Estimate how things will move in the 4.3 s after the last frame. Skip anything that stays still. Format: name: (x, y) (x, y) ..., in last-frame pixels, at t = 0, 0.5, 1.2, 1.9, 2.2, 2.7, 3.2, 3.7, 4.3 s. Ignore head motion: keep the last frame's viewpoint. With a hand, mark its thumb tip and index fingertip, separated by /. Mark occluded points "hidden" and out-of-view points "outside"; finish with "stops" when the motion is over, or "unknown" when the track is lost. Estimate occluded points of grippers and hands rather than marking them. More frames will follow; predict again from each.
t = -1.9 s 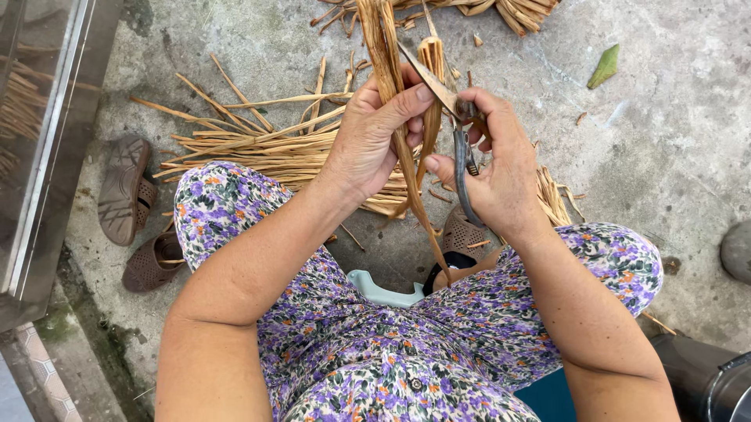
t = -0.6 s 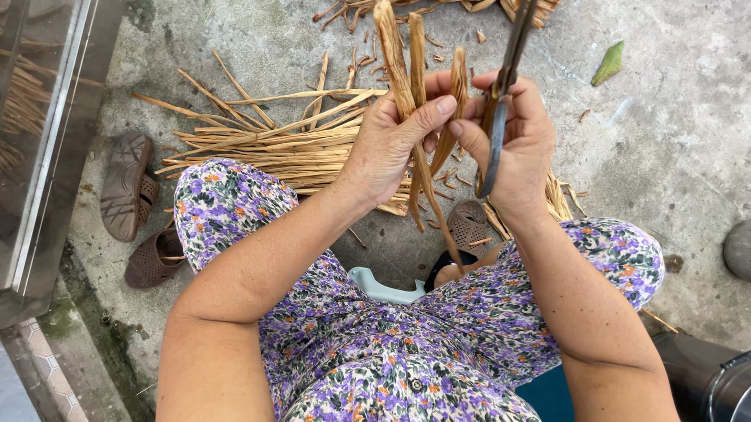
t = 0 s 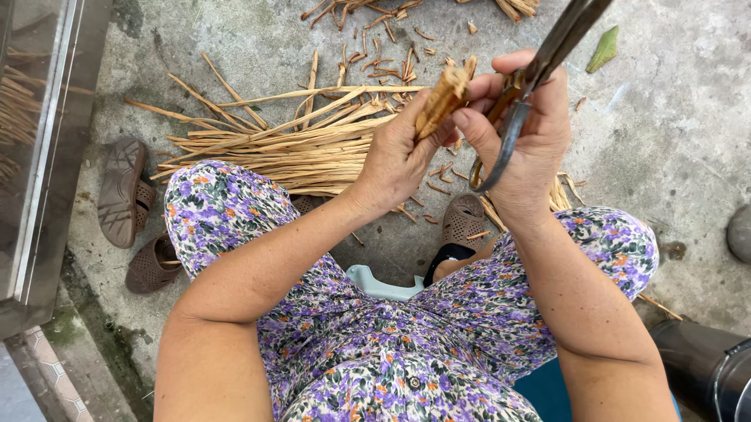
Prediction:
large metal scissors: (530, 80) (560, 69) (539, 73) (440, 92) (438, 90) (461, 75) (505, 74) (517, 70) (438, 88)
small bunch of dried stalks: (435, 114) (425, 118) (412, 105) (380, 95) (380, 94) (384, 96) (439, 108) (412, 129) (390, 112)
left hand: (451, 122)/(455, 94) (447, 118)/(454, 104) (444, 115)/(445, 100) (407, 72)/(404, 61) (405, 70)/(402, 61) (404, 72)/(405, 59) (458, 127)/(444, 88) (440, 113)/(443, 92) (405, 71)/(406, 64)
right hand: (462, 110)/(504, 70) (483, 100)/(521, 64) (464, 105)/(508, 67) (400, 144)/(446, 75) (396, 145)/(445, 78) (425, 121)/(450, 87) (448, 104)/(485, 69) (464, 105)/(493, 62) (403, 140)/(443, 76)

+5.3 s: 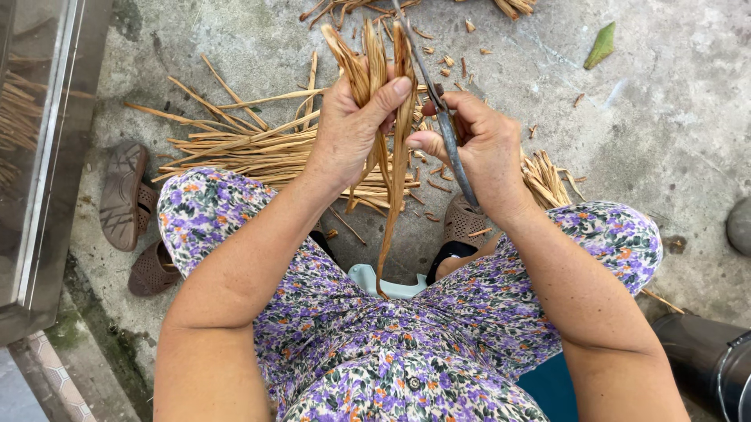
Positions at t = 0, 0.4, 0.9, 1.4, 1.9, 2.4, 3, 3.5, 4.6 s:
large metal scissors: (440, 103) (473, 74) (446, 77) (548, 59) (452, 85) (451, 80) (459, 81) (460, 84) (516, 67)
small bunch of dried stalks: (385, 117) (383, 117) (421, 110) (403, 93) (390, 80) (402, 83) (414, 92) (418, 95) (425, 115)
left hand: (402, 85)/(402, 86) (409, 96)/(408, 64) (433, 142)/(428, 40) (419, 87)/(422, 51) (392, 53)/(411, 33) (406, 62)/(414, 46) (411, 66)/(427, 71) (417, 69)/(433, 73) (430, 84)/(436, 40)
right hand: (410, 142)/(432, 107) (431, 114)/(451, 74) (411, 114)/(444, 59) (470, 85)/(512, 49) (414, 125)/(448, 78) (412, 121)/(460, 67) (408, 128)/(463, 68) (413, 131)/(459, 72) (449, 101)/(487, 64)

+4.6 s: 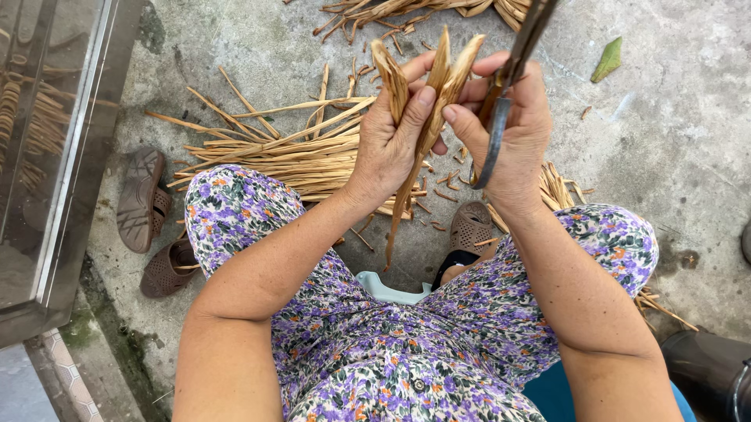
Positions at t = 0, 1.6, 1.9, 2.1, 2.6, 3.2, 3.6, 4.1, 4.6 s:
large metal scissors: (507, 80) hidden hidden (531, 188) (579, 187) (604, 162) (535, 104) (478, 86) (511, 69)
small bunch of dried stalks: (422, 123) hidden hidden (602, 257) hidden hidden hidden hidden hidden
thicker bunch of dried stalks: hidden hidden hidden hidden hidden (340, 164) (355, 131) (399, 139) (411, 129)
left hand: (427, 94)/(433, 54) (383, 136)/(388, 96) (381, 147)/(385, 119) (365, 141)/(365, 117) (354, 169)/(352, 162) (379, 178)/(380, 167) (401, 117)/(391, 109) (438, 142)/(439, 131) (444, 138)/(449, 122)

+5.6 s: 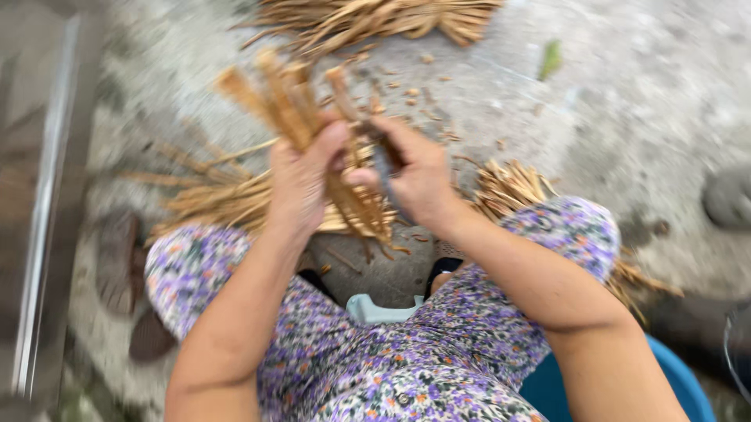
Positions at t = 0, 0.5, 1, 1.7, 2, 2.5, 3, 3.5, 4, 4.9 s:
large metal scissors: (378, 138) (377, 114) (434, 73) (479, 49) (483, 50) (475, 50) (463, 67) (452, 81) (420, 96) (482, 95)
thicker bunch of dried stalks: (319, 147) (306, 147) (396, 150) (425, 153) (427, 155) (407, 144) (390, 142) (368, 112) (355, 120) (378, 129)
left hand: (337, 129)/(334, 122) (317, 120)/(312, 109) (392, 109)/(408, 105) (433, 114)/(442, 98) (439, 111)/(449, 94) (424, 113)/(418, 114) (424, 118)/(421, 108) (397, 90)/(396, 80) (383, 93)/(383, 91) (405, 107)/(408, 96)
right hand: (349, 183)/(364, 120) (359, 154)/(382, 102) (416, 111)/(432, 72) (449, 97)/(481, 51) (454, 99)/(484, 53) (448, 98)/(474, 53) (432, 109)/(461, 52) (420, 130)/(448, 65) (392, 148)/(420, 84) (426, 125)/(451, 89)

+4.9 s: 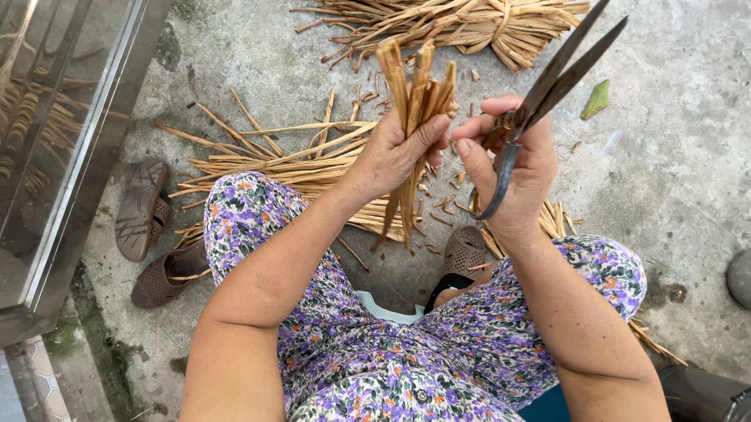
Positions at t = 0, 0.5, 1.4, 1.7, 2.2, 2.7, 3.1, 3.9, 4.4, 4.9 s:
large metal scissors: (519, 122) (515, 105) (455, 120) (455, 118) (468, 109) (500, 125) (504, 104) (528, 94) (505, 106) (464, 113)
thicker bunch of dried stalks: (413, 135) (431, 151) (396, 127) (395, 127) (400, 130) (420, 142) (435, 142) (418, 146) (416, 141) (402, 129)
left hand: (443, 120)/(447, 110) (467, 160)/(462, 110) (422, 106)/(423, 96) (423, 106)/(422, 98) (423, 104)/(427, 97) (446, 125)/(448, 77) (467, 151)/(455, 82) (450, 135)/(450, 123) (441, 124)/(446, 117) (422, 100)/(422, 92)
right hand: (460, 140)/(491, 111) (461, 132)/(487, 98) (420, 158)/(453, 108) (417, 154)/(451, 108) (433, 142)/(453, 117) (448, 143)/(472, 107) (450, 132)/(481, 98) (461, 127)/(491, 92) (455, 131)/(491, 95) (428, 148)/(457, 102)

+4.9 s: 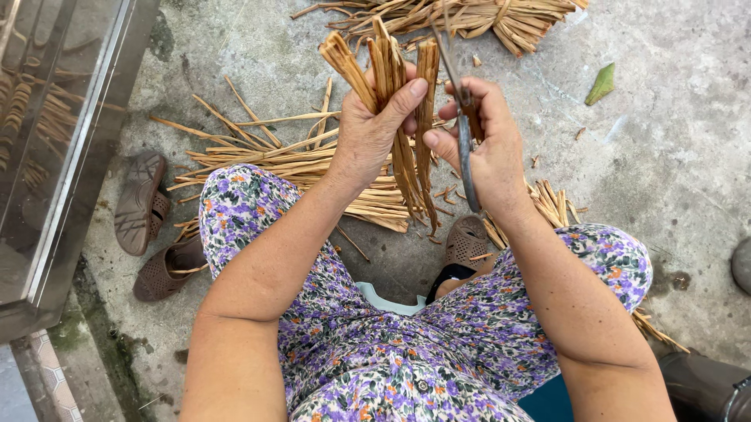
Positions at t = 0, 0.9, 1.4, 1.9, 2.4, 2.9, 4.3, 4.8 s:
large metal scissors: (462, 100) (500, 93) (509, 93) (511, 81) (468, 92) (446, 100) (436, 107) hidden
thicker bunch of dried stalks: (399, 117) (400, 116) (437, 137) (405, 127) (396, 124) (391, 118) (401, 119) (442, 158)
left hand: (418, 87)/(419, 78) (422, 89)/(429, 83) (469, 143)/(457, 97) (438, 108)/(436, 103) (419, 89)/(415, 81) (411, 81)/(407, 76) (419, 97)/(427, 107) (454, 174)/(451, 154)
right hand: (425, 137)/(455, 88) (441, 117)/(470, 86) (448, 126)/(484, 90) (457, 126)/(487, 86) (431, 133)/(462, 82) (415, 142)/(445, 100) (404, 153)/(432, 98) unknown

